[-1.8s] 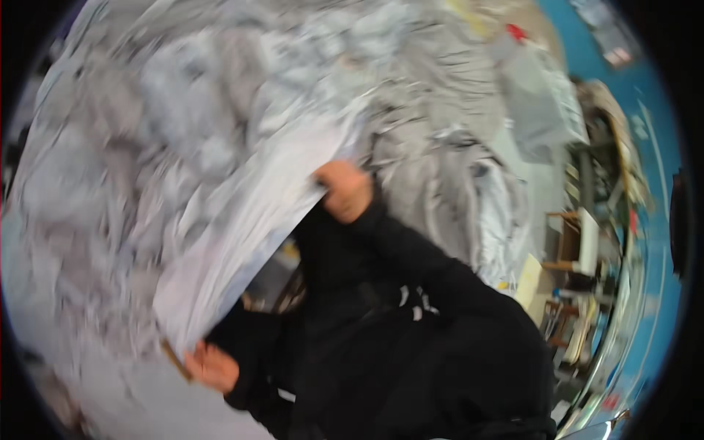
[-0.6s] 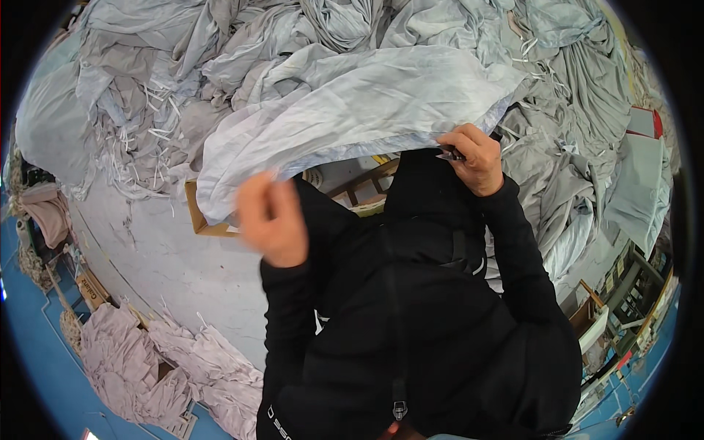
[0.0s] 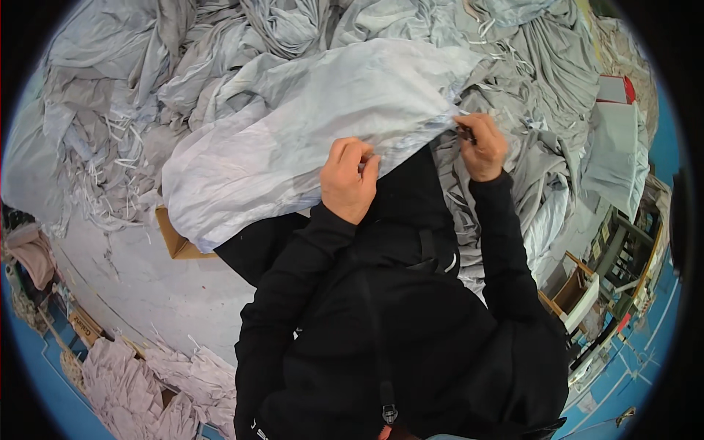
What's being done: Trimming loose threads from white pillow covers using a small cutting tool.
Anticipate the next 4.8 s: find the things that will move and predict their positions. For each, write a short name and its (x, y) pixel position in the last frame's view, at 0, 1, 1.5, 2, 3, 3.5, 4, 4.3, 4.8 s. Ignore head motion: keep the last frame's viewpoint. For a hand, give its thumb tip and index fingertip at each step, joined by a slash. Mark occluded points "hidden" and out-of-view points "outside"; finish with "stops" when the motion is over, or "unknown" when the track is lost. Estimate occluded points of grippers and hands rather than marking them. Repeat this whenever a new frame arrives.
pale blue and grey fabric cover: (319, 126) (317, 130) (313, 133) (310, 131) (315, 133) (312, 136) (291, 147) (278, 147) (255, 143)
small black thread snips: (465, 132) (412, 145) (407, 149) (407, 149) (388, 162) (387, 166) (374, 184) (328, 183) (319, 42)
left hand: (376, 158)/(371, 148) (358, 164)/(356, 166) (370, 175)/(364, 177) (333, 188)/(332, 193) (347, 206)/(346, 213) (332, 209)/(334, 218) (237, 264)/(237, 272) (167, 300)/(174, 307) (136, 289)/(140, 296)
right hand: (464, 129)/(459, 117) (405, 150)/(402, 131) (405, 155)/(398, 135) (404, 158)/(397, 136) (393, 169)/(390, 150) (393, 171)/(389, 156) (370, 193)/(363, 170) (341, 179)/(328, 169) (303, 70)/(319, 78)

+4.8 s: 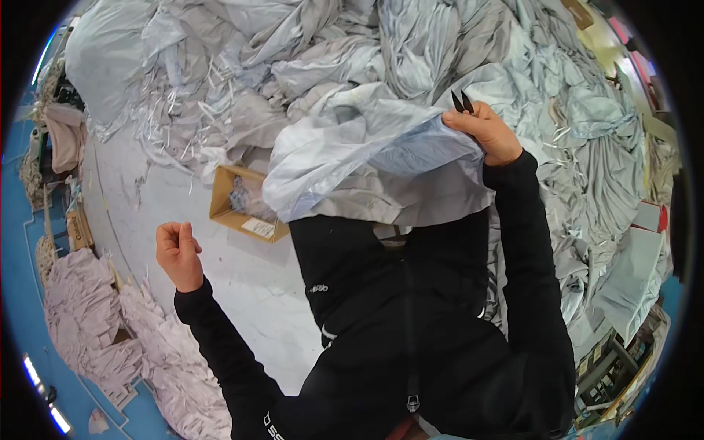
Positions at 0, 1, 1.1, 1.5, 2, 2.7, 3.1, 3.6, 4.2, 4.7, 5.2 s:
pale blue and grey fabric cover: (380, 154) (379, 155) (389, 153) (386, 158) (386, 160) (386, 162) (380, 163) (372, 169) (394, 162) (430, 160) (440, 167)
small black thread snips: (463, 104) (499, 115) (501, 120) (520, 172) (501, 146) (502, 140) (518, 142) (530, 134) (443, 228) (495, 204) (510, 192)
left hand: (183, 223)/(182, 231) (250, 175)/(239, 170) (306, 190)/(286, 169) (312, 203)/(316, 186) (285, 191)/(285, 197) (260, 189)/(260, 190) (262, 189)/(263, 185) (261, 189)/(262, 182) (198, 188)/(190, 190) (423, 195)/(434, 178) (395, 197)/(410, 191)
right hand: (443, 119)/(451, 130) (487, 125)/(486, 132) (488, 132)/(488, 138) (498, 182)/(501, 182) (490, 154)/(489, 155) (489, 146)/(489, 149) (502, 144)/(504, 149) (518, 139)/(517, 137) (443, 229)/(442, 219) (488, 200)/(495, 183) (504, 187)/(510, 177)

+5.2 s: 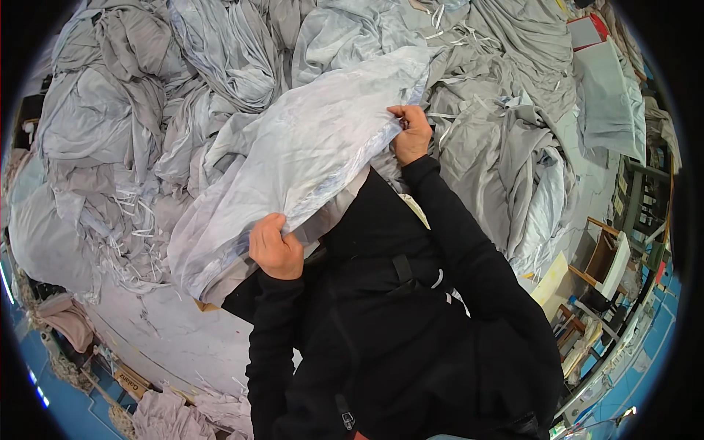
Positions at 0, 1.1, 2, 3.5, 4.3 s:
pale blue and grey fabric cover: (303, 165) (278, 184) (261, 215) (250, 203) (266, 196)
small black thread snips: (403, 123) (369, 170) (373, 174) (379, 45) (437, 34)
left hand: (278, 226)/(280, 216) (295, 231)/(274, 193) (222, 302)/(192, 286) (170, 276)/(172, 280) (171, 257)/(173, 259)
right hand: (394, 123)/(391, 110) (360, 176)/(347, 157) (369, 178)/(352, 152) (361, 61)/(372, 63) (422, 44)/(426, 43)

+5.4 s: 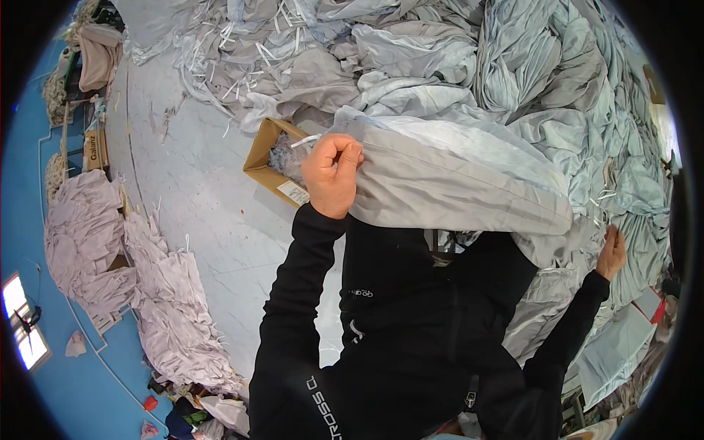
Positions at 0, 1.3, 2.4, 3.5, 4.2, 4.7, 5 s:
pale blue and grey fabric cover: (451, 176) (433, 137) (421, 161) (447, 171) (469, 172) (463, 187) (479, 184)
small black thread snips: (611, 228) (397, 149) (450, 148) (485, 195) (531, 226) (563, 238) (564, 234)
left hand: (363, 144)/(360, 148) (374, 161)/(377, 165) (391, 135)/(389, 127) (367, 162)/(342, 131) (274, 139)/(279, 136) (216, 141)/(217, 142) (405, 149)/(405, 131)
right hand: (608, 229)/(606, 228) (409, 162)/(406, 146) (433, 156)/(450, 159) (469, 200)/(478, 207) (520, 215)/(531, 197) (553, 231)/(565, 218) (557, 225)/(562, 214)

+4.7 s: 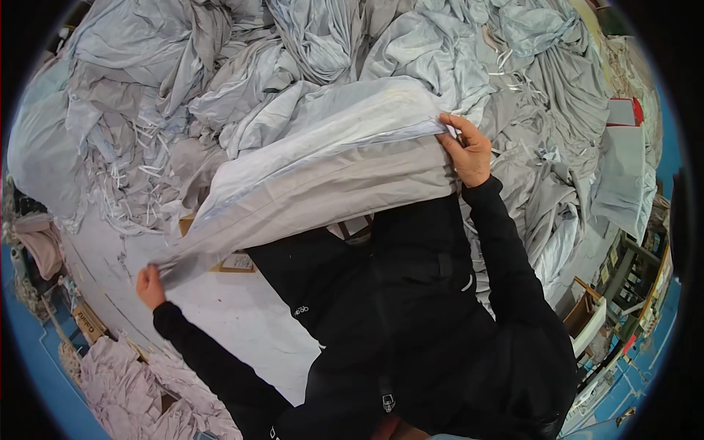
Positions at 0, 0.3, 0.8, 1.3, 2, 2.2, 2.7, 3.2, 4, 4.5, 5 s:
pale blue and grey fabric cover: (324, 170) (343, 154) (372, 151) (387, 198) (352, 177) (351, 170) (331, 171) (324, 178) (322, 182) stops
small black thread snips: (455, 132) (460, 127) (487, 147) (520, 163) (495, 107) (492, 117) (425, 138) (407, 148) (386, 163) stops
left hand: (150, 267)/(151, 267) (239, 189)/(230, 176) (348, 174)/(346, 176) (119, 333)/(128, 332) (190, 225)/(192, 232) (209, 206)/(203, 205) (395, 152)/(389, 143) (380, 157)/(378, 156) (368, 161)/(365, 163) stops
right hand: (441, 134)/(442, 114) (446, 126)/(443, 112) (471, 148)/(471, 144) (509, 164)/(513, 152) (482, 112)/(482, 112) (478, 113)/(477, 108) (415, 140)/(417, 134) (406, 157)/(407, 136) (399, 170)/(392, 151) stops

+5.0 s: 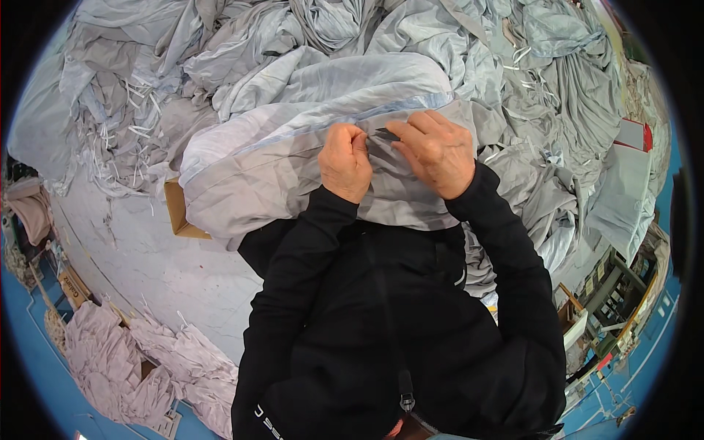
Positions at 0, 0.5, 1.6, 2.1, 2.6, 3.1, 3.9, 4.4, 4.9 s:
pale blue and grey fabric cover: (313, 154) (314, 155) (323, 160) (321, 152) (338, 141) (337, 142) (332, 145) stops
small black thread snips: (385, 134) (376, 138) (433, 123) (456, 115) (448, 123) (439, 123) (441, 126) (446, 128) (438, 121)
left hand: (362, 134)/(358, 136) (361, 133)/(358, 136) (147, 235)/(137, 231) (396, 134)/(394, 121) (412, 127)/(413, 118) (402, 127)/(400, 127) (398, 125)/(399, 122) (400, 128)/(402, 119) (391, 125)/(389, 122)
right hand: (402, 146)/(394, 129) (393, 147)/(385, 131) (419, 124)/(421, 98) (445, 120)/(459, 117) (435, 122)/(436, 117) (428, 125)/(427, 120) (430, 132)/(430, 120) (429, 134)/(433, 118) (426, 121)/(428, 116)

